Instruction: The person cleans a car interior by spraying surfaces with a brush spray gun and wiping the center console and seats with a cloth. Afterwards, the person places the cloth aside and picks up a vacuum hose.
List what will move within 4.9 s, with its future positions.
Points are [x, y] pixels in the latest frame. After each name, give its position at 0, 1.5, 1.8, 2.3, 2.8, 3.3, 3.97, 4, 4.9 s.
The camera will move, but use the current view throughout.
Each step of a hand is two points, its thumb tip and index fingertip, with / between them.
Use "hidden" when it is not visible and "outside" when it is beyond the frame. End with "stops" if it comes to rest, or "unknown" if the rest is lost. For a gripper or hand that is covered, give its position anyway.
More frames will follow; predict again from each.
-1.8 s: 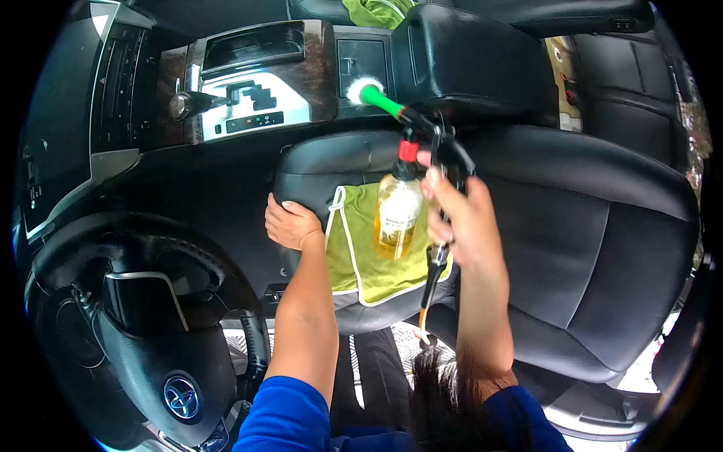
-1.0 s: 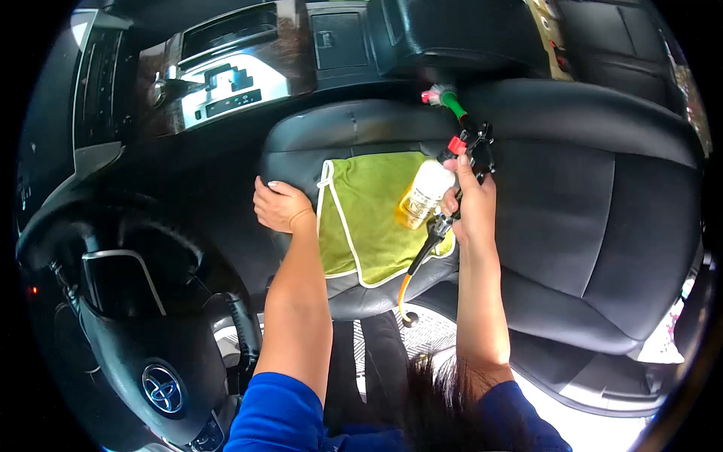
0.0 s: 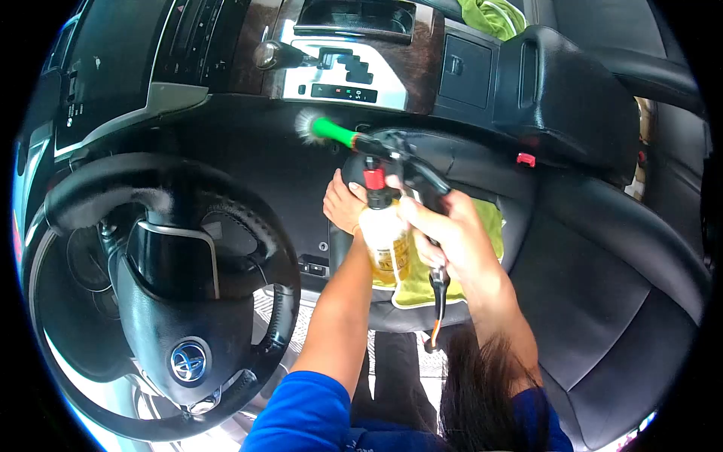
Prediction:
brush spray gun with bottle: [390, 186] [511, 253] [522, 310] [514, 324] [522, 315] [507, 172] [498, 118] [501, 119] [522, 106]
black cup holder lid: [467, 71] [467, 71] [467, 71] [488, 54] [490, 63] stops
left hand: [354, 181]/[337, 172] [351, 185]/[335, 174] [425, 163]/[419, 134] [485, 76]/[487, 65] [339, 179]/[329, 167] [350, 181]/[340, 170] stops
right hand: [405, 206]/[398, 200] [518, 271]/[505, 272] [522, 332]/[518, 317] [505, 349]/[505, 335] [512, 355]/[509, 326] [546, 161]/[514, 172] [526, 77]/[513, 105] [533, 81]/[517, 108] [545, 43]/[537, 83]

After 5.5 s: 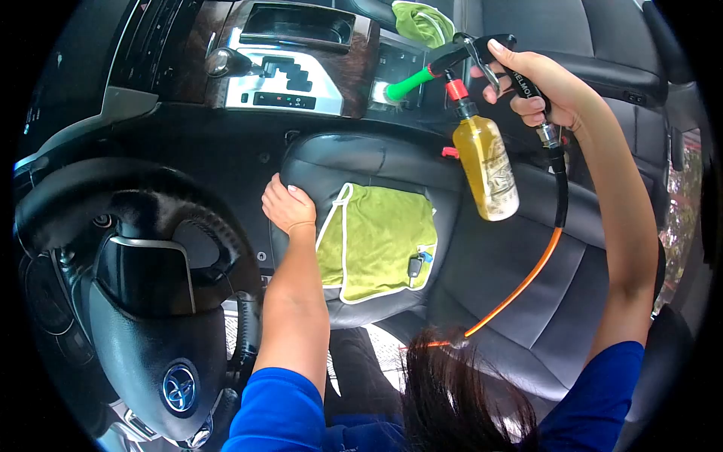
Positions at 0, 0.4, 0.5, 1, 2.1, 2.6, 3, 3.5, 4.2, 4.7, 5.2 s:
brush spray gun with bottle: [465, 99] [470, 93] [472, 101] [457, 139] [438, 116] [437, 253] [424, 329] [431, 340] [428, 345] [428, 344] [421, 339]
left hand: [292, 185]/[276, 173] [292, 185]/[276, 173] [292, 185]/[276, 173] [291, 186]/[278, 174] [291, 186]/[277, 174] [291, 191]/[280, 180] [407, 264]/[413, 247] [428, 308]/[436, 278] [424, 314]/[438, 290] [422, 342]/[424, 339] [407, 339]/[414, 327]
right hand: [491, 43]/[479, 78] [511, 62]/[482, 85] [517, 78]/[483, 93] [491, 109]/[465, 123] [466, 103]/[451, 112] [471, 308]/[452, 256] [434, 397]/[419, 345] [444, 404]/[435, 346] [453, 399]/[434, 352] [458, 386]/[432, 357] [448, 390]/[431, 351]

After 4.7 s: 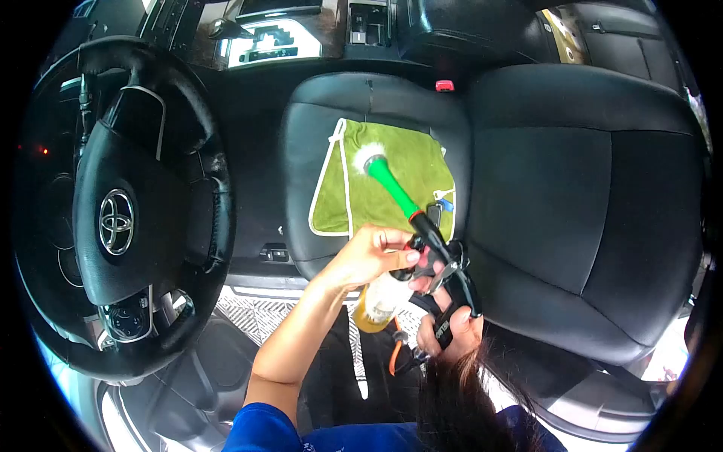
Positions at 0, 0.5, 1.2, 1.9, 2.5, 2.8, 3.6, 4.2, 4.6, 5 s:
brush spray gun with bottle: [424, 254] [411, 243] [408, 225] [378, 36] [367, 9] [369, 8] [362, 26] [369, 26] [379, 23] [376, 34]
left hand: [419, 259]/[424, 256] [394, 245]/[411, 243] [385, 220]/[402, 233] [307, 128]/[281, 115] [306, 127]/[281, 113] unknown
right hand: [468, 310]/[433, 278] [447, 307]/[429, 266] [493, 241]/[436, 230] [427, 13]/[395, 28] outside/[386, 6] outside/[379, 9] [376, 5]/[370, 27] outside/[383, 21] outside/[396, 23] [391, 25]/[377, 41]

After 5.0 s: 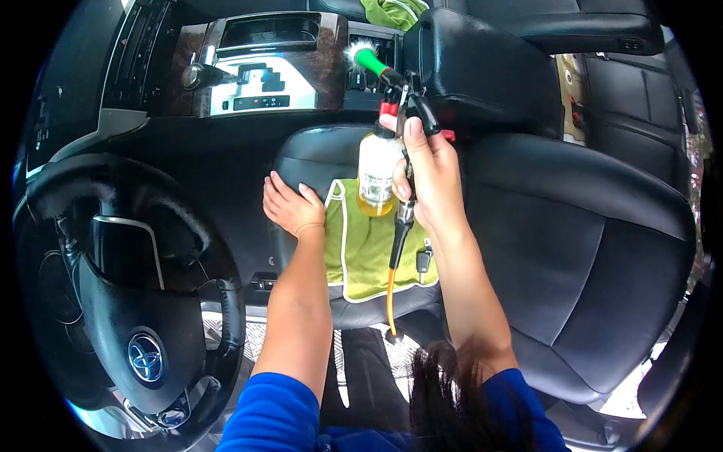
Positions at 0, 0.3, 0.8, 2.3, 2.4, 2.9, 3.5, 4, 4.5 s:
brush spray gun with bottle: [391, 124] [386, 137] [381, 132] [388, 96] [377, 106] [380, 96] [401, 108] [398, 98] [392, 122]
right hand: [412, 120]/[391, 129] [409, 123]/[393, 146] [394, 96]/[390, 133] [380, 112]/[399, 117] [363, 127]/[392, 123] [357, 115]/[381, 111] [376, 128]/[392, 123] [368, 128]/[391, 112] [371, 148]/[390, 140]

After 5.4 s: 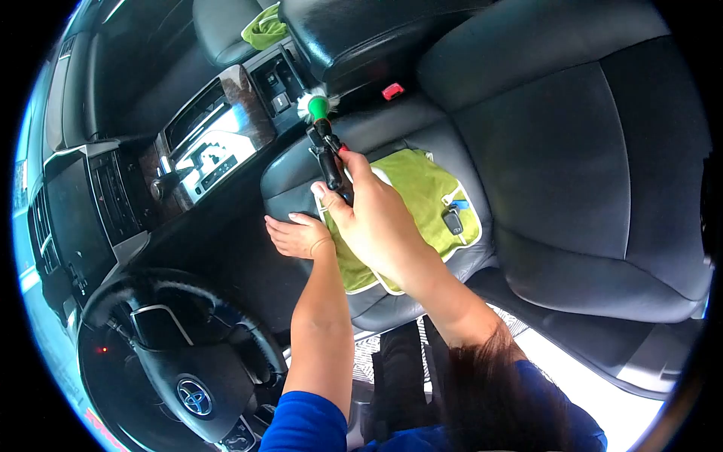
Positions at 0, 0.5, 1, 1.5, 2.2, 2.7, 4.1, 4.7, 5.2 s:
brush spray gun with bottle: [330, 153] [302, 144] [269, 91] [271, 96] [271, 98] [265, 100] [271, 84] [282, 93] [254, 119]
right hand: [319, 187]/[342, 158] [289, 172]/[313, 145] [252, 106]/[282, 101] [257, 119]/[281, 110] [256, 120]/[280, 109] [247, 122]/[271, 109] [255, 95]/[283, 95] [266, 100]/[292, 96] [251, 153]/[267, 120]

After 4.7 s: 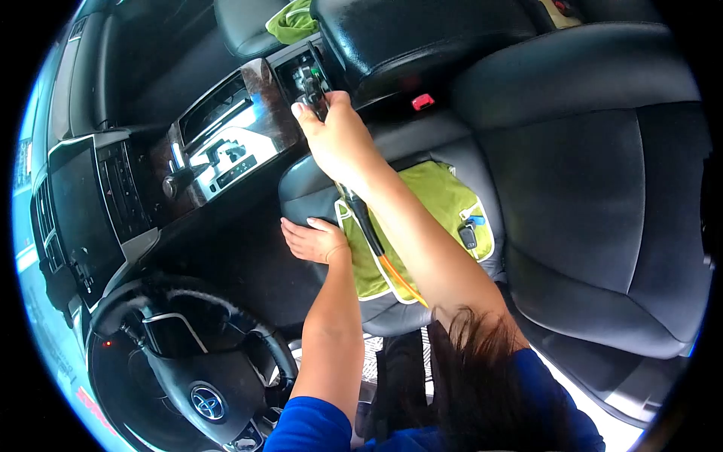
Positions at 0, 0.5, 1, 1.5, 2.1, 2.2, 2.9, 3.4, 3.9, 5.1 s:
brush spray gun with bottle: [314, 99] [285, 130] [292, 110] [304, 98] [293, 104] [296, 101] [283, 112] [293, 125] [294, 149] [300, 144]
right hand: [298, 107]/[324, 103] [282, 167]/[298, 131] [274, 129]/[292, 119] [287, 112]/[315, 103] [270, 49]/[285, 69] [270, 43]/[286, 65] [256, 52]/[272, 75] [283, 79]/[301, 92] [286, 126]/[303, 135] [296, 115]/[308, 126]

